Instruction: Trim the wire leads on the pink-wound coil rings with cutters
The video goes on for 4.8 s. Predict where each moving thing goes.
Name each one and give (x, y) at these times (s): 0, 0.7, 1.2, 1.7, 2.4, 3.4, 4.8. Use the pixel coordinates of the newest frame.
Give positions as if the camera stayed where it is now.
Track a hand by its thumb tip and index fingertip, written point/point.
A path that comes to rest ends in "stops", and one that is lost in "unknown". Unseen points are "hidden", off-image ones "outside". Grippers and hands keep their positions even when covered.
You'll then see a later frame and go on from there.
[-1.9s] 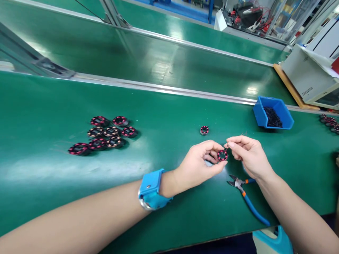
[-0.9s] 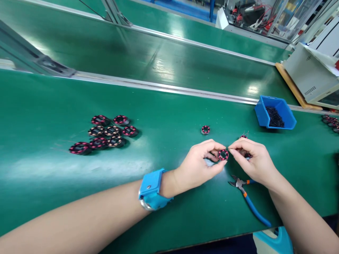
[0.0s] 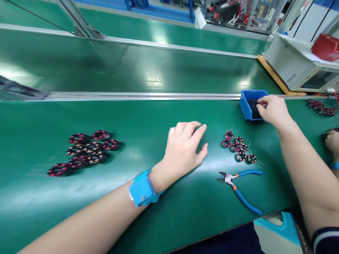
pink-wound coil ring: (199, 145) (192, 131) stops
pink-wound coil ring: (227, 143) (202, 154) (198, 157) (198, 152) (200, 154) (203, 160) (189, 142)
pink-wound coil ring: (229, 135) (229, 135) (229, 135) (229, 135) (229, 135) (229, 135) (218, 154)
left hand: (207, 144)/(207, 130) (212, 162)/(206, 151) (207, 166)/(204, 152) (207, 162)/(199, 153) (209, 163)/(199, 156) (209, 167)/(205, 162) (221, 159)/(221, 152)
right hand: (257, 107)/(256, 104) (253, 111)/(251, 109) (254, 105)/(253, 105) (207, 144)/(208, 146) (208, 145)/(208, 147) (209, 159)/(200, 162) (257, 109)/(256, 110)

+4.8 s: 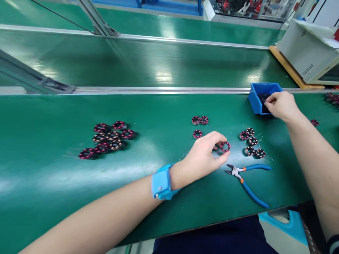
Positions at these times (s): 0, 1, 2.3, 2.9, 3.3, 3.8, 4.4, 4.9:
pink-wound coil ring: (225, 147) (206, 152) (207, 152) (207, 152) (208, 152) (211, 155) (209, 152) (195, 136)
left hand: (227, 151)/(227, 145) (210, 158)/(210, 153) (211, 159)/(210, 153) (212, 159)/(211, 152) (214, 160)/(212, 153) (218, 163)/(214, 157) (216, 158)/(212, 153) (235, 145)/(238, 131)
right hand: (266, 103)/(265, 104) (223, 152)/(221, 157) (224, 152)/(223, 157) (223, 153)/(222, 157) (219, 154)/(219, 158) (218, 154)/(218, 158) (220, 155)/(210, 151) (259, 105)/(258, 104)

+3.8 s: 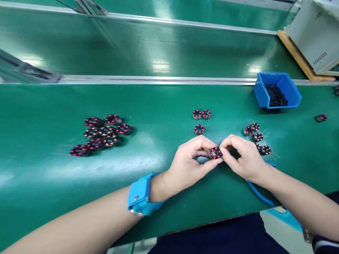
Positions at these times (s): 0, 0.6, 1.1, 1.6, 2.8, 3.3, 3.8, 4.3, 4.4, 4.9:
pink-wound coil ring: (215, 153) (213, 150) (198, 132) stops
pink-wound coil ring: (248, 131) (248, 131) (248, 131) (231, 139) (221, 148) (221, 147) (223, 149) (222, 148) (220, 143) (196, 131)
left hand: (222, 161)/(218, 154) (219, 155)/(216, 150) (240, 141)/(243, 126) (232, 153)/(240, 128) (230, 153)/(225, 147) (229, 153)/(224, 147) (228, 155)/(224, 148) (226, 151)/(223, 146) (223, 147)/(221, 141) (249, 133)/(262, 120)
right hand: (222, 151)/(223, 155) (224, 152)/(214, 149) (265, 98)/(264, 97) (269, 93)/(267, 94) (227, 137)/(231, 133) (228, 142)/(227, 136) (231, 146)/(226, 150) (236, 144)/(226, 142) (256, 116)/(249, 111) (267, 96)/(264, 96)

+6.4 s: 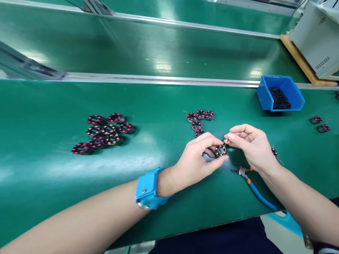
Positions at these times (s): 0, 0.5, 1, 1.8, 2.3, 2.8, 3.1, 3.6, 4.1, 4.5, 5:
copper-wound coil ring: (220, 150) (220, 149) (221, 149) (213, 152) (185, 139) stops
copper-wound coil ring: (260, 138) (260, 138) (260, 138) (260, 138) (260, 138) (247, 145) (224, 145) (220, 144) (221, 145) (221, 144) (224, 147)
left hand: (226, 157)/(225, 149) (225, 157)/(225, 150) (224, 155)/(226, 150) (222, 154)/(224, 151) (244, 143)/(268, 135) (248, 152)/(251, 145) (228, 150)/(228, 145) (225, 148)/(223, 144) (226, 148)/(224, 145) (226, 148)/(224, 144) (229, 150)/(226, 148)
right hand: (226, 138)/(231, 133) (223, 142)/(229, 138) (232, 147)/(225, 150) (237, 146)/(227, 138) (273, 99)/(272, 98) (277, 94)/(271, 98) (247, 132)/(240, 133) (230, 136)/(229, 135) (230, 137)/(229, 135) (230, 143)/(225, 143) (232, 144)/(227, 148)

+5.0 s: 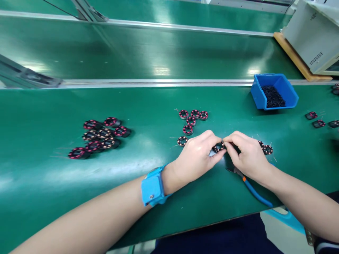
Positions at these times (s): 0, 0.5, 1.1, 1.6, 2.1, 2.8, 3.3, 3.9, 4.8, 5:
copper-wound coil ring: (219, 147) (219, 145) (219, 147) (220, 142) (218, 142) (197, 129) stops
copper-wound coil ring: (260, 146) (260, 146) (260, 146) (260, 146) (260, 146) (260, 146) (232, 141) (213, 145) (218, 149) (218, 147)
left hand: (223, 149)/(221, 148) (222, 148)/(222, 145) (222, 150)/(226, 138) (220, 146)/(225, 133) (220, 145)/(224, 133) (246, 148)/(264, 139) (236, 146)/(236, 140) (221, 147)/(222, 142) (222, 153)/(221, 146) (222, 152)/(220, 147)

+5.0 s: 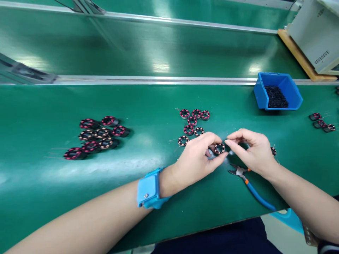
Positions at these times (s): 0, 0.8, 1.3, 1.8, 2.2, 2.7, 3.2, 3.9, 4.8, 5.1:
copper-wound coil ring: (219, 148) (222, 151) (219, 152) (214, 154) (190, 139) stops
copper-wound coil ring: (273, 151) (273, 151) (273, 151) (273, 151) (273, 151) (268, 150) (221, 150) (221, 145) stops
left hand: (224, 153)/(223, 149) (225, 156)/(225, 153) (224, 155)/(225, 153) (224, 157)/(225, 153) (224, 150)/(228, 138) (274, 156)/(265, 147) (224, 155)/(227, 145) (225, 151)/(226, 142) stops
right hand: (228, 142)/(228, 142) (230, 148)/(227, 155) (230, 152)/(223, 154) (227, 151)/(225, 158) (265, 109)/(256, 107) (268, 98)/(266, 92) (240, 144)/(242, 146) (232, 139)/(235, 142) (231, 140)/(235, 143) (229, 145)/(229, 146)

